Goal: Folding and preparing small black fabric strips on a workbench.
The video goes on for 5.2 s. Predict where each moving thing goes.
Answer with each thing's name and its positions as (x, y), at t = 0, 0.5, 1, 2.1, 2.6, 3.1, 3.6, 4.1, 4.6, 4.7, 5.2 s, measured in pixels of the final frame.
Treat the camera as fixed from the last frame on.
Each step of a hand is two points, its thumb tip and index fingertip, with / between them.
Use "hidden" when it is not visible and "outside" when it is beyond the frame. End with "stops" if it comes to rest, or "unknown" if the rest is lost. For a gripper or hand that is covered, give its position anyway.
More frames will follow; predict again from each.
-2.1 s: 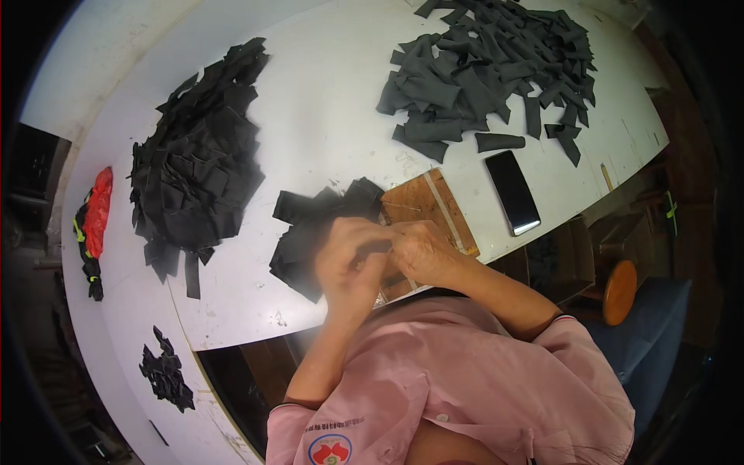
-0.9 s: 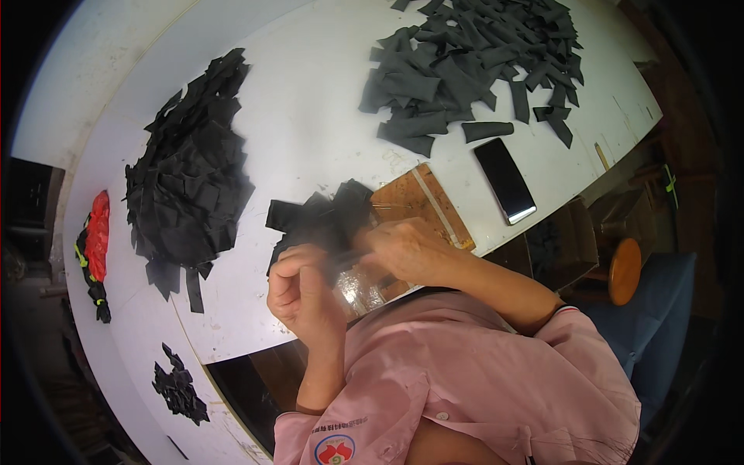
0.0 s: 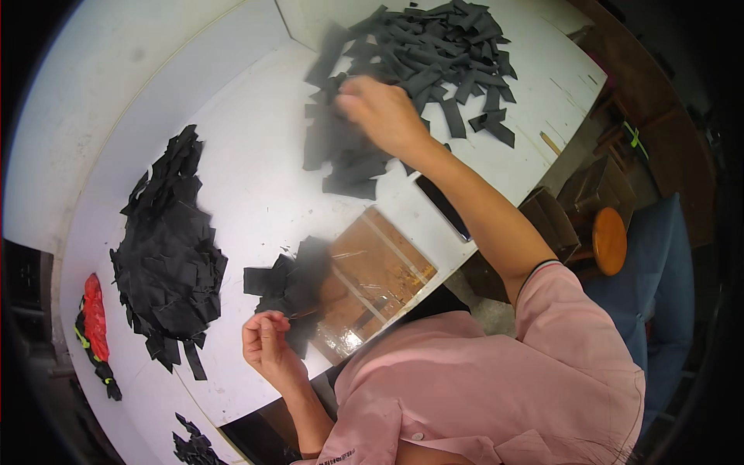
black fabric strip: (329, 58) (340, 110) (373, 204) (333, 289) (337, 287) (341, 288) (306, 208) (282, 145) stops
black fabric strip: hidden hidden hidden hidden hidden hidden (264, 279) (334, 329) (349, 321) (349, 319) (341, 333)
thin metal turning tool: (300, 315) (319, 313) hidden hidden hidden hidden hidden hidden hidden hidden (338, 301)
left hand: (260, 320)/(265, 319) (293, 316)/(299, 316) (288, 323)/(294, 322) (307, 320)/(288, 297) (307, 306)/(304, 304) (310, 308)/(306, 306) (249, 281)/(240, 283) (312, 347)/(309, 326) (325, 342)/(327, 337) (329, 340)/(331, 335) (334, 333)/(330, 329)
right hand: (347, 102)/(345, 97) (365, 127)/(358, 115) (372, 196)/(347, 179) (333, 303)/(316, 295) (325, 305)/(342, 293) (328, 315)/(343, 298) (353, 273)/(353, 275) (321, 341)/(316, 332) (351, 320)/(353, 313) (358, 315)/(360, 311) (353, 355)/(341, 323)

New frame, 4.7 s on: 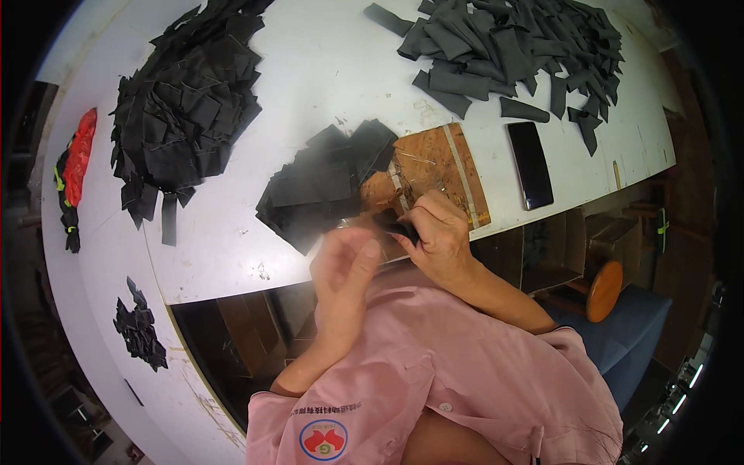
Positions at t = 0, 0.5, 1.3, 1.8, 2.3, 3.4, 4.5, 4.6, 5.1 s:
black fabric strip: (398, 228) (376, 240) (330, 229) (340, 217) (373, 225) (383, 196) (400, 201) (393, 197) (373, 192)
thin metal turning tool: hidden (394, 201) (413, 176) (422, 162) hidden hidden hidden hidden hidden
left hand: (371, 243)/(370, 238) (364, 237)/(362, 231) (323, 251)/(311, 237) (320, 238)/(308, 231) (355, 246)/(341, 226) (372, 194)/(365, 165) (421, 202)/(411, 198) (412, 202)/(405, 191) (342, 192)/(345, 181)
right hand: (403, 228)/(410, 223) (381, 272)/(384, 229) (343, 216)/(339, 215) (352, 194)/(353, 196) (391, 209)/(388, 211) (387, 167)/(393, 183) (396, 210)/(404, 197) (393, 210)/(399, 199) (390, 211)/(407, 199)

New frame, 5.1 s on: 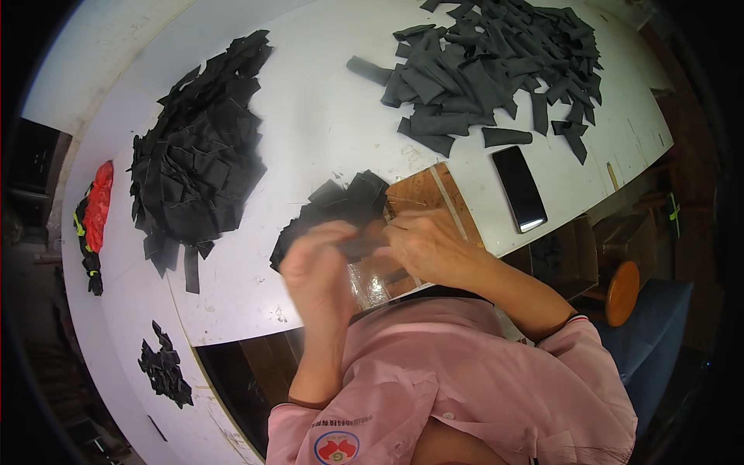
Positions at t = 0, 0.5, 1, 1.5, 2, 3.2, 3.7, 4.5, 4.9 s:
black fabric strip: (362, 244) (399, 239) (360, 249) (446, 51) hidden hidden hidden hidden hidden
black fabric strip: hidden hidden hidden (304, 235) (341, 271) (359, 151) stops
black fabric strip: hidden hidden hidden hidden hidden (376, 271) (379, 275) (380, 285) (359, 311)
left hand: (332, 249)/(335, 239) (411, 249)/(401, 239) (326, 245)/(330, 242) (322, 238)/(319, 226) (307, 259)/(316, 250) (373, 285)/(371, 286) (371, 287)/(360, 271) (389, 297)/(383, 276) (326, 293)/(329, 269)
right hand: (380, 257)/(395, 245) (385, 254)/(396, 235) (374, 260)/(395, 249) (392, 129)/(389, 152) (351, 302)/(353, 263) (392, 302)/(395, 279) (389, 277)/(389, 271) (394, 279)/(396, 277) (369, 262)/(383, 253)

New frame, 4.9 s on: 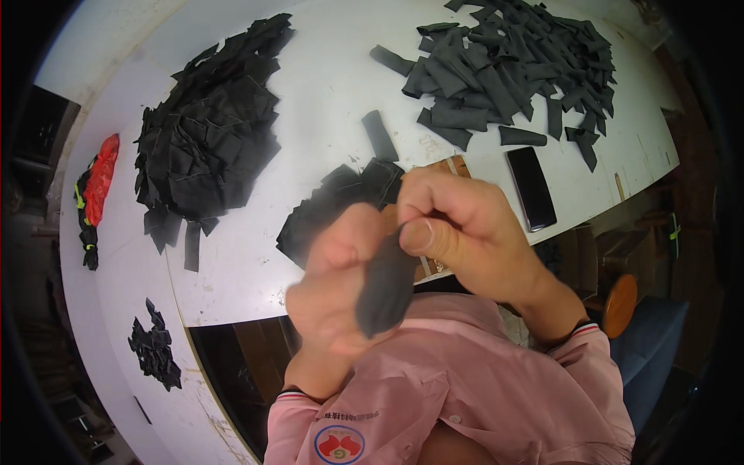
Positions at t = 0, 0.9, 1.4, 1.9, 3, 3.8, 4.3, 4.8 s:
black fabric strip: (387, 285) (369, 223) (408, 217) (379, 227) hidden hidden hidden hidden
black fabric strip: hidden hidden hidden hidden (366, 174) (444, 237) (448, 229) (411, 246)
left hand: (355, 261)/(359, 236) (362, 237)/(357, 228) (416, 224)/(409, 208) (338, 226)/(352, 217) (358, 164)/(352, 164) (381, 246)/(375, 227) (403, 261)/(402, 254) (408, 261)/(407, 259)
right hand: (400, 233)/(413, 226) (396, 240)/(415, 224) (404, 232)/(408, 222) (390, 241)/(414, 233) (433, 229)/(426, 248) (424, 240)/(421, 237) (430, 225)/(427, 229) (417, 267)/(422, 250)

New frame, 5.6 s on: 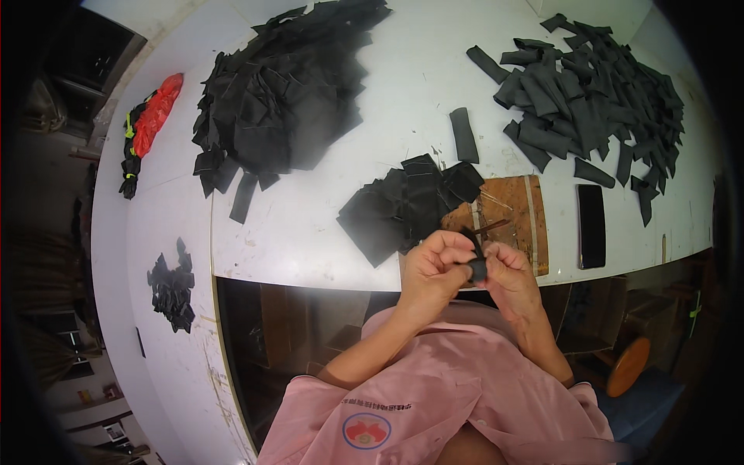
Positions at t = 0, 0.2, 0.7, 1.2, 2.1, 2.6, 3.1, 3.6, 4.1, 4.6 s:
black fabric strip: (474, 262) (483, 293) (498, 268) (474, 222) (450, 202) (468, 228) (478, 232) (455, 222) (490, 229) (491, 233)
left hand: (466, 270)/(469, 245) (478, 303)/(492, 261) (492, 255)/(484, 238) (441, 208)/(464, 189) (434, 191)/(461, 163) (443, 224)/(462, 195) (454, 226)/(459, 195) (454, 228)/(456, 226) (502, 243)/(503, 212) (497, 244)/(504, 226)
right hand: (489, 257)/(485, 263) (499, 264)/(493, 271) (514, 253)/(520, 252) (495, 204)/(492, 219) (479, 194)/(478, 207) (473, 209)/(479, 223) (490, 209)/(489, 228) (482, 236)/(500, 228) (483, 244)/(495, 234) (478, 241)/(484, 230)

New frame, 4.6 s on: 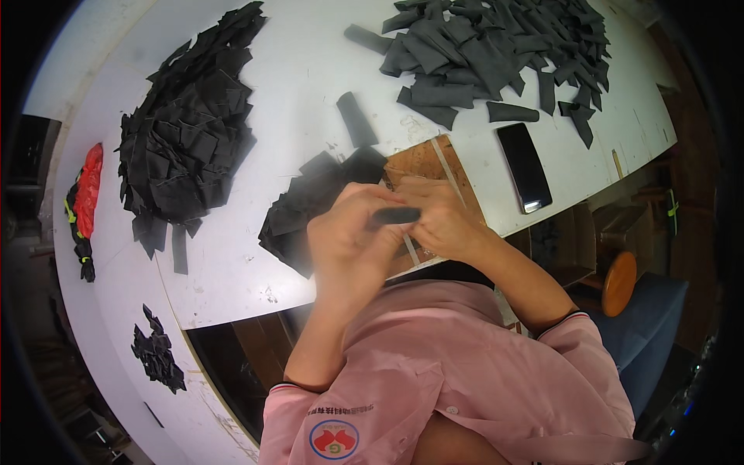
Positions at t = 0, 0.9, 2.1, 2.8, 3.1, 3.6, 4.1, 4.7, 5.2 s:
black fabric strip: (395, 216) (358, 223) hidden hidden hidden hidden hidden hidden hidden
black fabric strip: hidden hidden (370, 256) (371, 246) (384, 266) (378, 256) (344, 293) (370, 219) (361, 221)
thin metal turning tool: hidden hidden hidden (400, 206) (386, 215) (425, 250) hidden hidden hidden
left hand: (400, 227)/(400, 207) (313, 226)/(329, 211) (371, 265)/(364, 264) (358, 251)/(348, 234) (376, 287)/(366, 249) (366, 262)/(361, 247) (312, 288)/(342, 181) (346, 230)/(353, 186) (337, 216)/(349, 190)
right hand: (388, 227)/(393, 213) (374, 235)/(400, 224) (371, 268)/(379, 251) (382, 254)/(381, 258) (388, 254)/(392, 260) (389, 252)/(400, 244) (365, 225)/(377, 235) (366, 199)/(380, 208) (367, 202)/(376, 214)

